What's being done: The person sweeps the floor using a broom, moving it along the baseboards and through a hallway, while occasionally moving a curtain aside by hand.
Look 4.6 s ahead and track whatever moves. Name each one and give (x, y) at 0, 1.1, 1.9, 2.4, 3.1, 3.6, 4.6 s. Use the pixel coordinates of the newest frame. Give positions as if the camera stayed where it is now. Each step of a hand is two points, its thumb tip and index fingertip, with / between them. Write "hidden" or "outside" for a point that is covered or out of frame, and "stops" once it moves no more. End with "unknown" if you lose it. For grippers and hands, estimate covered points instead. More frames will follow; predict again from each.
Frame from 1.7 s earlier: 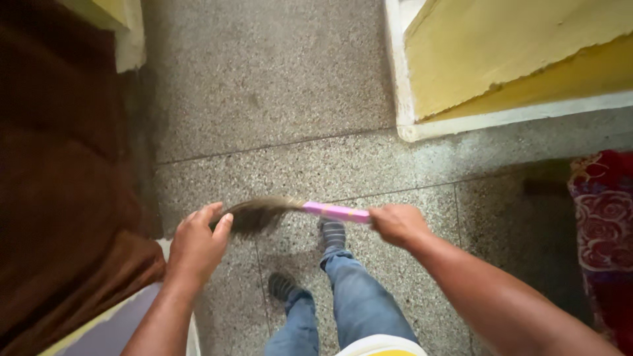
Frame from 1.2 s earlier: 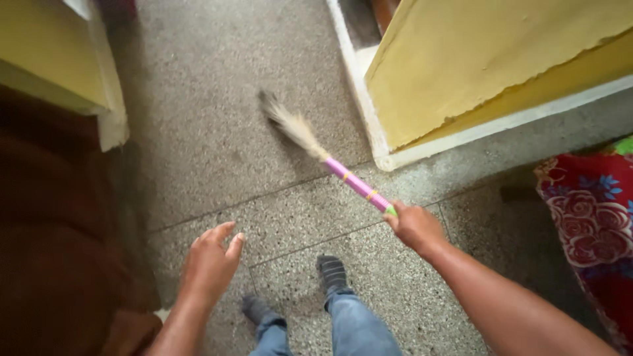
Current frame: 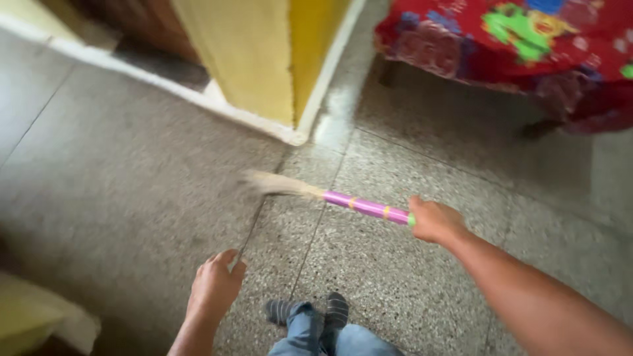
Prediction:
grass broom with pink and green handle: (327, 196) (297, 224) (237, 235) (255, 212) (126, 212) (202, 189) (198, 174)
left hand: (243, 264)/(235, 252) (209, 288)/(205, 275) (137, 323)/(131, 316) (138, 316)/(135, 305) (130, 323)/(123, 316) (127, 278)/(122, 277) (138, 290)/(129, 293)
right hand: (420, 226)/(419, 214) (311, 285)/(313, 257) (214, 283)/(222, 275) (239, 282)/(252, 266) (194, 250)/(192, 219) (257, 174)/(249, 175) (249, 174)/(247, 171)

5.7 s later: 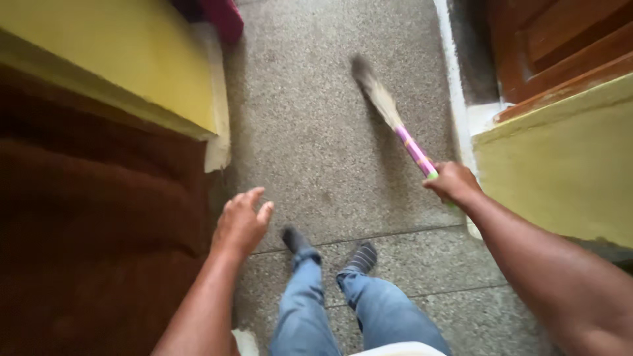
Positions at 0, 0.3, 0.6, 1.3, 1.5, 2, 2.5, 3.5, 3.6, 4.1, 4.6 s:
grass broom with pink and green handle: (400, 130) (312, 131) (278, 163) (268, 83) (282, 91) outside (372, 9) outside outside outside outside
left hand: (273, 207)/(262, 190) (269, 173)/(259, 155) (222, 133)/(215, 122) (207, 82)/(201, 74) (206, 65)/(200, 60) (248, 23)/(239, 21) outside outside outside outside outside
right hand: (423, 185)/(429, 177) (381, 186)/(377, 161) (346, 165)/(341, 162) (344, 104)/(342, 91) (349, 92)/(340, 93) (378, 13)/(385, 12) (419, 41)/(420, 41) outside outside outside outside

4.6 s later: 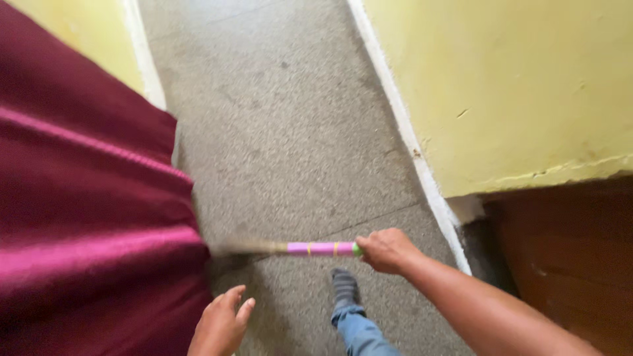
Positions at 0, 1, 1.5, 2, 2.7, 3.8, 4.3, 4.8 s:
grass broom with pink and green handle: (289, 248) (265, 182) (257, 77) (251, 88) (247, 80) (195, 12) outside outside
left hand: (250, 301)/(240, 287) (203, 195)/(199, 188) (165, 125)/(159, 115) (152, 76)/(144, 73) (175, 56)/(170, 56) outside outside outside
right hand: (365, 257)/(370, 249) (323, 193)/(330, 185) (329, 112)/(340, 106) (306, 88)/(306, 91) (306, 74)/(312, 73) outside outside outside

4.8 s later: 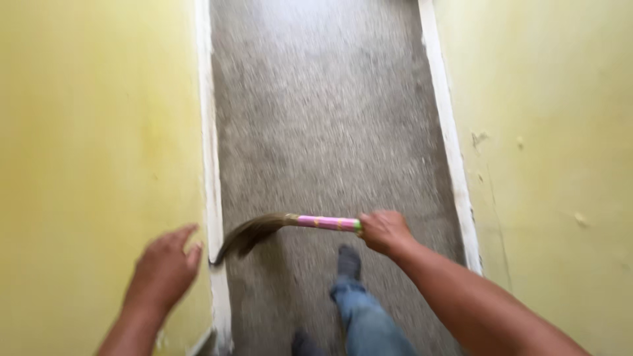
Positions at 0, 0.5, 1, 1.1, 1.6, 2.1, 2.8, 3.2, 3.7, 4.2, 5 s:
grass broom with pink and green handle: (299, 220) (295, 196) (290, 92) (276, 77) (291, 72) (257, 30) outside (373, 57) (336, 20) (387, 104) (400, 162)
left hand: (197, 244)/(192, 226) (194, 196)/(192, 181) (166, 141)/(167, 130) (163, 124)/(164, 113) (155, 67)/(153, 54) (181, 33)/(182, 22) (222, 9)/outside (226, 25)/(233, 19) (219, 20)/(228, 16) (243, 64)/(251, 59) (236, 100)/(242, 91)
right hand: (357, 234)/(363, 228) (373, 200)/(380, 194) (329, 138)/(343, 140) (324, 132)/(336, 133) (325, 116)/(330, 112) (300, 70)/(308, 66) (313, 55)/(325, 58) (326, 74)/(325, 82) (305, 65)/(309, 75) (315, 107)/(313, 112) (326, 162)/(330, 174)

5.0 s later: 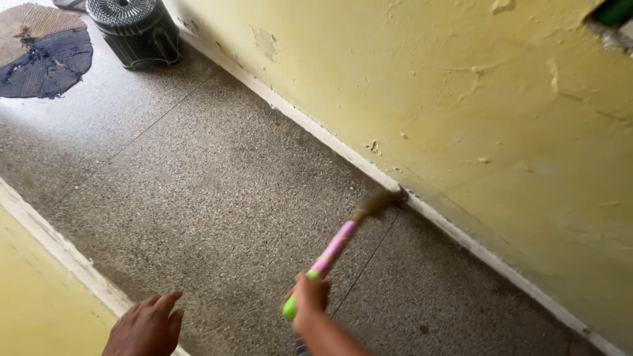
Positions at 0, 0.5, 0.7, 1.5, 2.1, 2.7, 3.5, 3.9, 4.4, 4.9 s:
grass broom with pink and green handle: (352, 223) (266, 279) (326, 268) (341, 302) outside (442, 311) (484, 343) (463, 320) outside outside
left hand: (179, 311)/(175, 293) outside/(190, 352) outside outside outside outside outside outside outside outside
right hand: (301, 277)/(311, 281) (289, 342)/(295, 327) (329, 328)/(332, 322) outside/(367, 347) outside outside outside outside outside outside

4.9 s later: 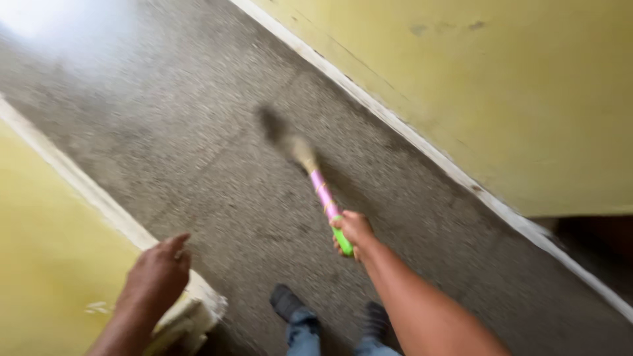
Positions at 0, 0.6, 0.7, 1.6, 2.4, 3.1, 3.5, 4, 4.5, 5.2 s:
grass broom with pink and green handle: (315, 172) (367, 171) (329, 185) (397, 236) (485, 261) (466, 291) (529, 276) (459, 322) (520, 294) (494, 290)
left hand: (184, 252)/(184, 236) (307, 228)/(301, 211) (306, 234)/(300, 218) (314, 317)/(309, 299) outside/(372, 341) outside/(406, 343) outside/(427, 335) outside/(403, 340) outside/(389, 343) outside
right hand: (333, 222)/(336, 214) (353, 250)/(363, 244) (337, 268)/(348, 251) (429, 320)/(432, 289) (513, 328)/(509, 303) (502, 339)/(489, 327) (560, 350)/(549, 320) outside/(495, 336) outside/(556, 333) (536, 340)/(530, 315)

